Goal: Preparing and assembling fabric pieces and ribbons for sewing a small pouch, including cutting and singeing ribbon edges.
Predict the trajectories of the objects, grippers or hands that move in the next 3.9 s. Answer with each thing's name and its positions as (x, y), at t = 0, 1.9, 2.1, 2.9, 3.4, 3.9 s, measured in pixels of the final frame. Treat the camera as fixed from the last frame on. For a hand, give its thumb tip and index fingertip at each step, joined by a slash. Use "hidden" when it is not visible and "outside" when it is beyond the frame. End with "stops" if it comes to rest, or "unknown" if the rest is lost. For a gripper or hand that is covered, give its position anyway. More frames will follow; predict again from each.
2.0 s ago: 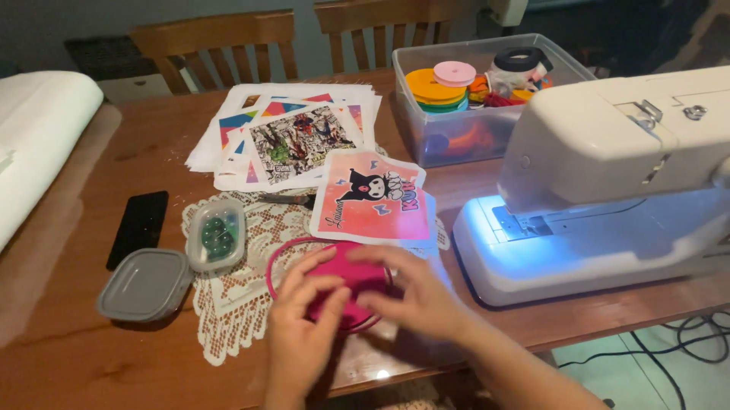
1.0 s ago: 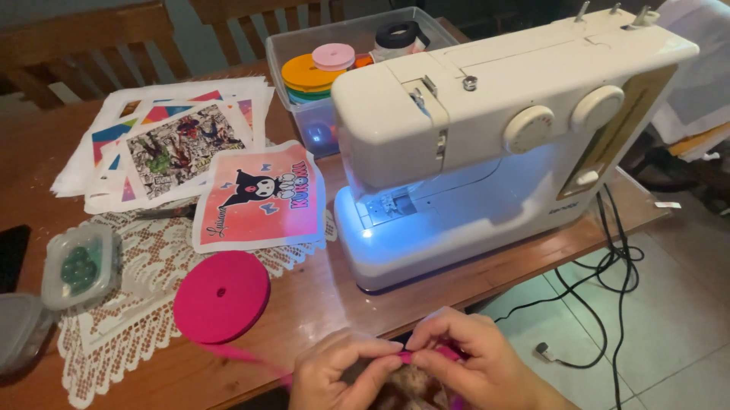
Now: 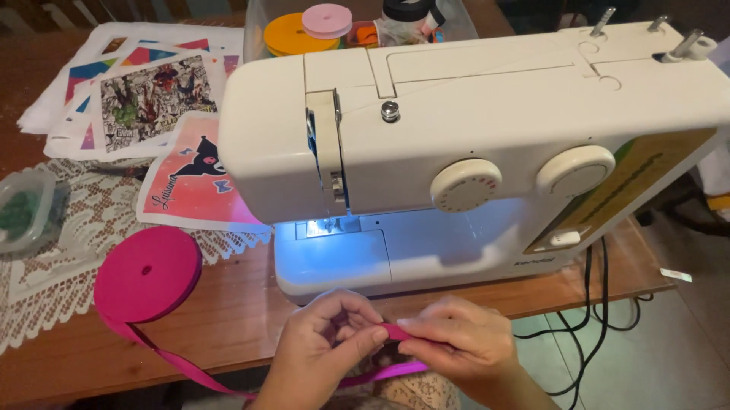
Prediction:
magenta ribbon strip: (396, 333) hidden hidden (268, 369) (307, 340) (317, 303)
pink Kuromi print fabric: (200, 177) (247, 179) (217, 174) (247, 337) (270, 311) (268, 316)
left hand: (385, 333)/(377, 326) (213, 162)/(201, 147) (183, 131)/(178, 127) (249, 343)/(261, 320) (274, 293)/(265, 302) (279, 304)/(242, 310)

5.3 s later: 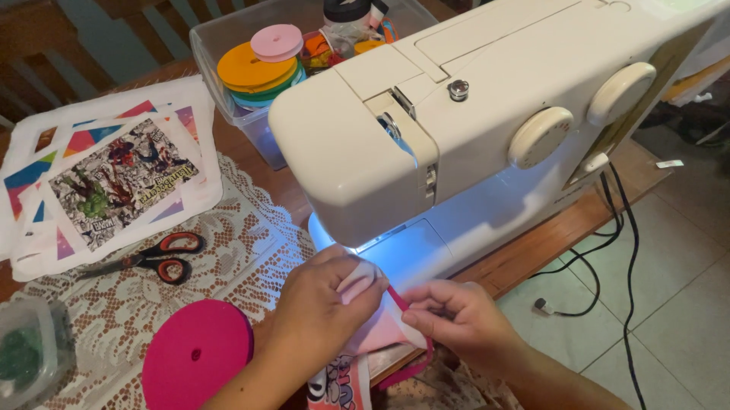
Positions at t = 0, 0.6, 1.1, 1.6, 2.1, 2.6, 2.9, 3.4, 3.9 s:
magenta ribbon strip: (398, 301) (398, 297) (405, 303) (413, 302) (415, 296) (404, 289) (402, 286) (397, 274) (378, 260)
pink Kuromi print fabric: (363, 336) (365, 344) (357, 351) (365, 349) (375, 346) (378, 347) (382, 345) (374, 335) (363, 328)
left hand: (385, 284)/(382, 294) (385, 281)/(387, 316) (385, 286)/(393, 292) (385, 282)/(388, 285) (386, 282)/(387, 288) (389, 283)/(387, 290) (385, 276)/(388, 282) (377, 262)/(368, 296) (344, 253)/(306, 265)
right hand: (406, 318)/(396, 306) (395, 310)/(403, 297) (398, 324)/(402, 297) (390, 315)/(405, 277) (395, 306)/(407, 282) (406, 300)/(406, 288) (413, 297)/(412, 299) (409, 287)/(403, 270) (408, 289)/(387, 268)

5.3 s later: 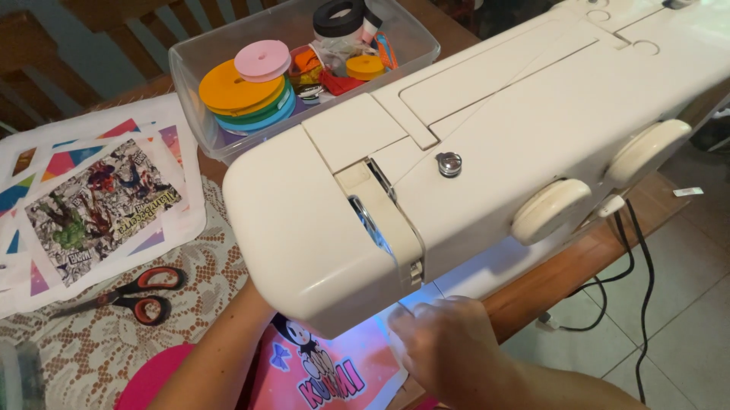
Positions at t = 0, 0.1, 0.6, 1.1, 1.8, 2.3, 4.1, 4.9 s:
magenta ribbon strip: hidden hidden hidden hidden (389, 323) (388, 332) (402, 367) (402, 367)
pink Kuromi print fabric: (327, 362) (327, 362) (321, 356) (320, 355) (353, 353) (318, 326) (319, 327) (304, 321)
left hand: (291, 251)/(279, 254) (290, 253)/(279, 256) (287, 263)/(281, 266) (294, 263)/(292, 266) (366, 364)/(352, 329) (378, 400)/(364, 328) outside/(373, 331) (346, 356)/(368, 339)
right hand: (399, 329)/(409, 333) (402, 328)/(411, 334) (401, 325)/(406, 329) (401, 332)/(400, 324) (399, 340)/(391, 301) (394, 344)/(389, 308) outside (515, 280)/(539, 256)

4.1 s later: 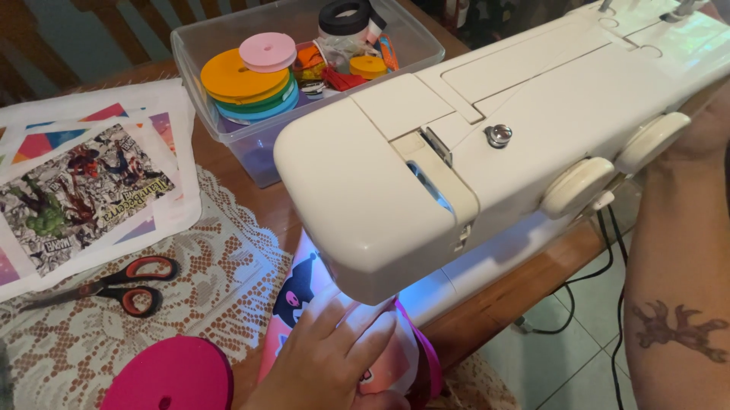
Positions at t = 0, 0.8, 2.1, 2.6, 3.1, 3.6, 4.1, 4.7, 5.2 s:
magenta ribbon strip: (424, 345) (424, 345) (408, 335) stops
pink Kuromi print fabric: (331, 313) (317, 306) (323, 320) (338, 317) (334, 328) (330, 335) (330, 335) (330, 335) (324, 316)
left hand: (407, 398)/(393, 312) (368, 336)/(391, 319) (405, 400)/(385, 320) (374, 373)/(387, 349) (362, 405)/(369, 377) outside outside outside outside/(373, 338)
right hand: outside (526, 264)/(548, 241) (410, 337)/(432, 303) (398, 398)/(417, 391) outside outside outside outside (399, 303)/(415, 292)

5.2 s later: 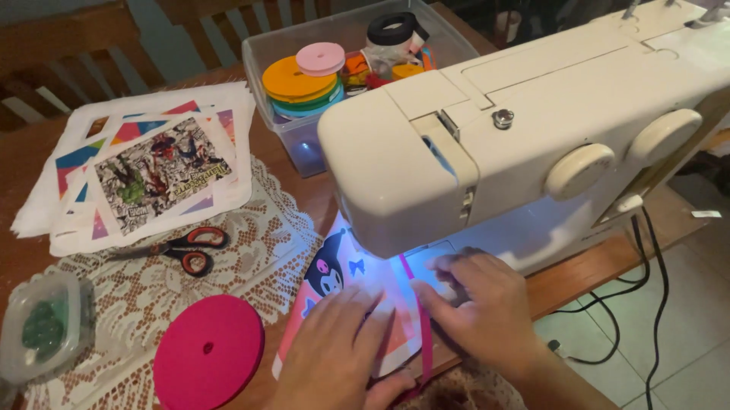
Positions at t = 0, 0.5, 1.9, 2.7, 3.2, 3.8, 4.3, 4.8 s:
magenta ribbon strip: (422, 313) (440, 283) (433, 305) (419, 314) hidden hidden hidden hidden
pink Kuromi print fabric: (348, 290) (348, 282) (346, 297) (349, 321) (350, 317) (352, 328) (352, 326) (352, 320)
left hand: (418, 379)/(388, 307) (394, 324)/(401, 282) (439, 360)/(414, 291) (333, 227)/(355, 217) (367, 213)/(383, 189) (331, 214)/(344, 200) (328, 225)/(344, 212) (336, 206)/(361, 188)
right hand: (415, 279)/(430, 271) (434, 280)/(444, 274) (440, 314)/(423, 297) (434, 325)/(416, 285) (433, 328)/(414, 282) (427, 327)/(415, 282) (426, 322)/(414, 278) (431, 317)/(422, 290)

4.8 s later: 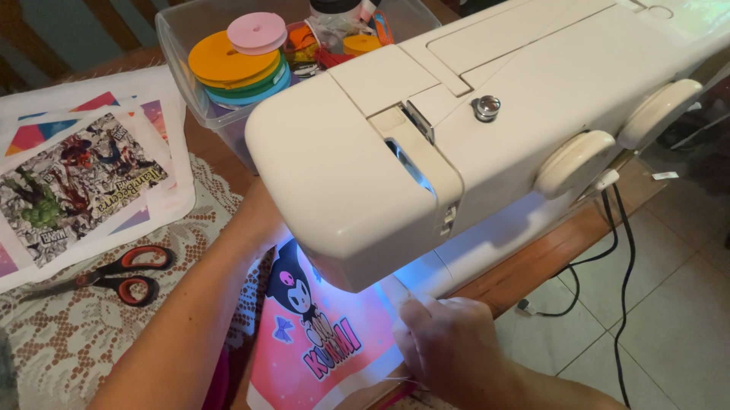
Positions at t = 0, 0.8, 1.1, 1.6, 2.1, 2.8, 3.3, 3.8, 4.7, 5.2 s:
pink Kuromi print fabric: (325, 330) (356, 338) (305, 309) (300, 310) (290, 310) (286, 304) (285, 301) (285, 299) (286, 295) (288, 283)
left hand: (292, 210)/(319, 186) (341, 308)/(328, 314) (394, 362)/(378, 304) (399, 377)/(384, 305) (388, 356)/(383, 310) (379, 332)/(385, 309) (373, 329)/(383, 308) (367, 328)/(383, 308) (396, 367)/(388, 303) (377, 379)/(370, 301)
right hand: (409, 321)/(397, 293) (412, 324)/(405, 283) (413, 325)/(399, 284) (413, 329)/(396, 288) (408, 333)/(397, 293) (412, 329)/(397, 299) (414, 326)/(399, 303) (413, 321)/(399, 306) (415, 324)/(416, 326) (416, 303)/(401, 266)

